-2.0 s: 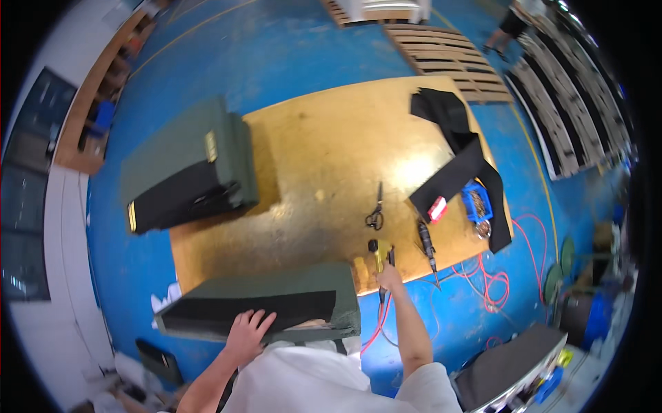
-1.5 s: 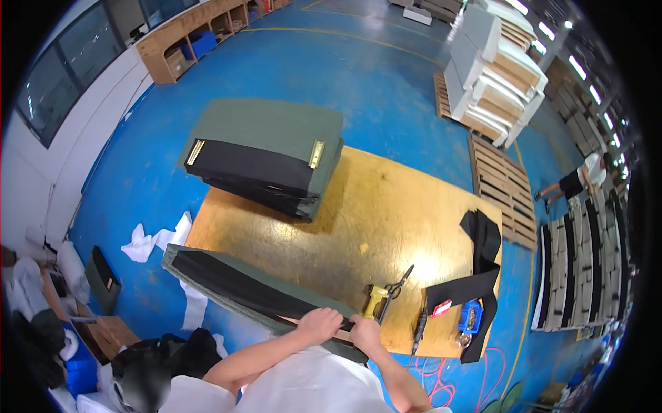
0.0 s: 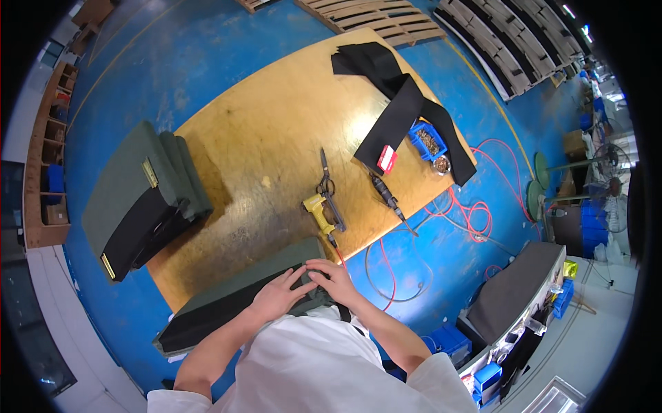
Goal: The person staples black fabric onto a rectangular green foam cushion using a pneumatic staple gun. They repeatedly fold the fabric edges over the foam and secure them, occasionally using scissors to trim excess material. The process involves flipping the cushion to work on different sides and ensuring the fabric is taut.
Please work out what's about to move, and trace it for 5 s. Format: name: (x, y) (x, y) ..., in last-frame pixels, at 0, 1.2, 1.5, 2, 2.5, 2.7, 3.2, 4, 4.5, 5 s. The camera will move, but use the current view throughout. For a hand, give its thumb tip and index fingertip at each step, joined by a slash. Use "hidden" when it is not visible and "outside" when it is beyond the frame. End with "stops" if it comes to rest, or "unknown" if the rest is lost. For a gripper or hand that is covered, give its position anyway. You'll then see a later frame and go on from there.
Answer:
yellow pneumatic staple gun: (323, 214) (364, 274) (343, 321) (334, 317) (327, 326) (323, 329) (297, 336) (268, 348) (383, 318) (372, 222)
green foam cushion: (246, 294) (254, 293) (249, 299) (246, 300) (242, 303) (246, 303) (247, 305) (244, 304) (244, 304) (258, 309)
left hand: (304, 298)/(317, 284) (306, 303)/(327, 294) (308, 301)/(328, 291) (306, 303)/(321, 297) (289, 305)/(302, 298) (287, 316)/(292, 291) (288, 319)/(290, 292) (260, 334)/(267, 308) (262, 327)/(264, 305) (267, 350)/(261, 318)
right hand: (313, 275)/(308, 266) (357, 294)/(361, 286) (335, 336)/(344, 325) (330, 333)/(340, 322) (325, 342)/(333, 329) (320, 345)/(328, 335) (302, 351)/(311, 332) (284, 362)/(287, 344) (381, 323)/(384, 320) (374, 235)/(380, 212)

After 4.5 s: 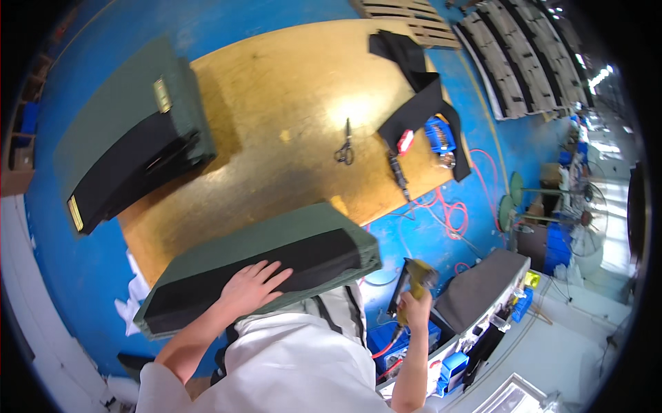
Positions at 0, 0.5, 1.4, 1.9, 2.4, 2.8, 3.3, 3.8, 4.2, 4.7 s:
yellow pneumatic staple gun: (414, 286) (381, 196) (381, 178) stops
green foam cushion: (261, 266) (267, 278) (278, 262) (288, 265) (313, 260) (321, 241) (303, 251) (313, 248) (316, 250) (389, 279)
black fabric strip: (411, 114) (411, 114) (411, 114) (411, 114) (411, 114) (411, 114) (408, 106) (448, 101) (438, 65) (357, 298)
black fabric strip: hidden hidden hidden hidden hidden hidden hidden (426, 120) (467, 124) (451, 132)
left hand: (280, 295)/(286, 269) (277, 324)/(272, 285) (340, 265)/(330, 242) (309, 277)/(284, 261) (306, 301)/(283, 286) (307, 322)/(282, 305) (291, 332)/(271, 312) (307, 318)/(284, 299) (325, 322)/(316, 291) (329, 316)/(313, 301)
right hand: (403, 294)/(404, 291) (378, 212)/(386, 191) (393, 195)/(394, 195) (384, 200)/(387, 202) (413, 183)/(407, 183) (409, 137)/(409, 140) (409, 126)/(411, 133) (470, 100)/(468, 104) (449, 73)/(448, 74) (405, 277)/(389, 263)

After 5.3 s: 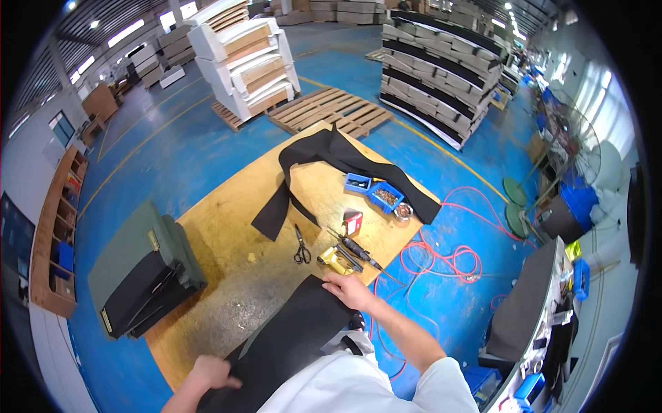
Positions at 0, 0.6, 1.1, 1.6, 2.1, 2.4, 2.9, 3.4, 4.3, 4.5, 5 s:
green foam cushion: (251, 341) (251, 341) (251, 341) (251, 341) (251, 341) (251, 341) (251, 341) (251, 341) (301, 303) (284, 305) (275, 307)
black fabric strip: (284, 341) (303, 332) (299, 331) (293, 336) (293, 335) (295, 335) (297, 336) (296, 336) (269, 322) (258, 315) (256, 298)
left hand: (244, 383)/(222, 375) (325, 286)/(322, 275) (318, 292)/(320, 279) (313, 296)/(315, 288) (323, 281)/(318, 277) (317, 292)/(316, 289) (318, 293)/(319, 286) (317, 290)/(316, 285) (338, 325)/(339, 299) (322, 324)/(321, 301) (327, 318)/(320, 294)
right hand: (324, 287)/(325, 281) (339, 310)/(349, 296) (343, 310)/(353, 299) (339, 316)/(342, 305) (346, 309)/(347, 303) (346, 309)/(350, 305) (345, 311)/(347, 307) (345, 312)/(347, 310) (347, 303)/(349, 306) (332, 305)/(336, 305) (338, 268)/(341, 272)

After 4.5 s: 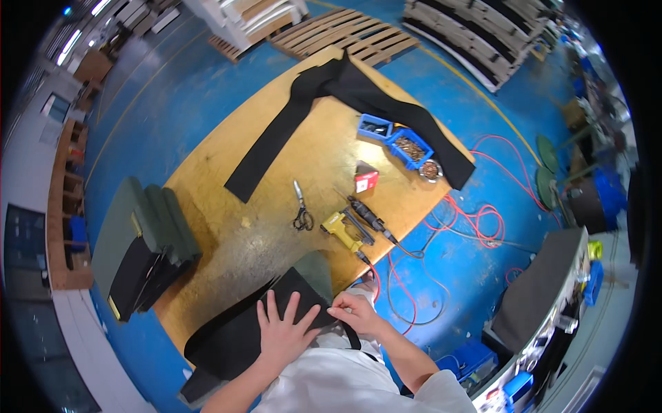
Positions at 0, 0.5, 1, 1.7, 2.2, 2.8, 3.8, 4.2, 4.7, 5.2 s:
yellow pneumatic staple gun: (344, 230) (344, 230) (348, 225) (358, 266) (352, 223) hidden hidden hidden hidden hidden
green foam cushion: (271, 315) (266, 312) (247, 327) (231, 335) (242, 351) (239, 337) (242, 356) stops
black fabric strip: (238, 341) (233, 329) (235, 339) (249, 334) (230, 358) (239, 353) (265, 410) (207, 404) outside outside
black-handled scissors: (301, 210) (301, 210) (301, 210) (301, 210) (301, 210) (301, 210) (323, 195) (254, 230) (183, 381) (189, 390)
left hand: (317, 331)/(316, 308) (321, 331)/(313, 304) (323, 317)/(315, 289) (320, 305)/(311, 284) (296, 308)/(270, 298) (204, 367)/(175, 351) outside (200, 404)/(197, 404) (200, 407)/(198, 403) (194, 407)/(192, 405)
right hand: (329, 312)/(334, 311) (346, 244)/(349, 248) (350, 238)/(350, 229) (385, 259)/(356, 253) (360, 229)/(350, 213) (296, 282)/(290, 279) (321, 212)/(326, 203) (251, 241)/(248, 237) (163, 385)/(177, 388) (172, 396)/(183, 397)

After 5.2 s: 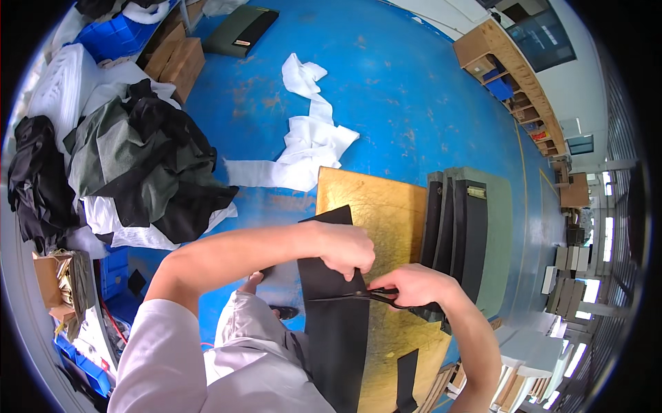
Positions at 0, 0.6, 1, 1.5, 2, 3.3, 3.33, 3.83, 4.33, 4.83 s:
green foam cushion: (339, 351) (338, 324) (321, 323) (295, 329) (321, 359) (337, 339) stops
black fabric strip: (336, 341) (314, 357) (314, 357) (314, 357) (314, 357) (365, 367) (372, 366) (375, 372) (387, 367) (390, 358)
black-handled scissors: (367, 294) (356, 299) hidden hidden hidden (372, 365) (377, 375) (370, 377) stops
small black fabric offcut: hidden (183, 288) (177, 346) (111, 366) (151, 292) stops
left hand: (346, 279)/(348, 269) (190, 288)/(189, 285) (164, 345)/(167, 345) (143, 359)/(148, 363) (267, 350)/(259, 327) (323, 274)/(313, 283) (323, 275)/(312, 284) (333, 296)/(333, 286) (342, 318)/(331, 312) (334, 305)/(324, 307)
right hand: (393, 304)/(372, 291) (347, 331)/(366, 305) (357, 316)/(374, 298) (344, 315)/(347, 293) (343, 319)/(359, 295) (359, 369)/(359, 369) (362, 361)/(362, 360) (362, 314)/(364, 292) (369, 313)/(376, 310) (364, 300)/(371, 298)

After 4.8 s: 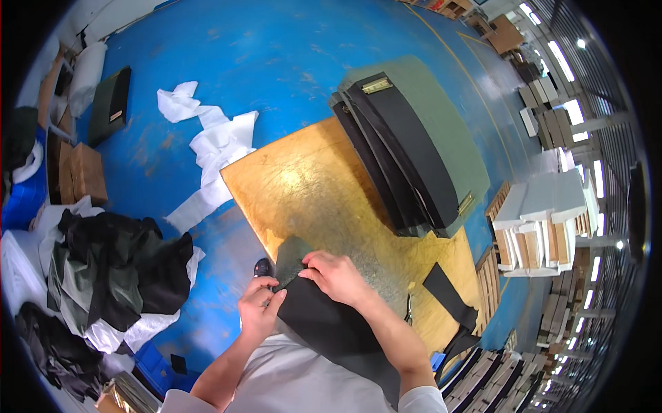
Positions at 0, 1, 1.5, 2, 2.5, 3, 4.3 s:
yellow pneumatic staple gun: (358, 304) (358, 304) (380, 348) (481, 371) (349, 311) (333, 305) outside
green foam cushion: (331, 310) (331, 310) (331, 310) (331, 310) (340, 303) (344, 303) (339, 311)
black fabric strip: (339, 330) (327, 318) (325, 315) (377, 328) (328, 309) (350, 297) (388, 342)
left hand: (283, 293)/(275, 301) (272, 240)/(283, 206) (244, 233)/(263, 202) (296, 266)/(308, 225) (297, 292)/(329, 270) (298, 296)/(331, 271) (355, 320)/(365, 306)
right hand: (302, 274)/(310, 267) (397, 356)/(396, 356) (372, 346)/(375, 343) (454, 380)/(467, 371) (350, 338)/(354, 314) (343, 335)/(344, 306) outside

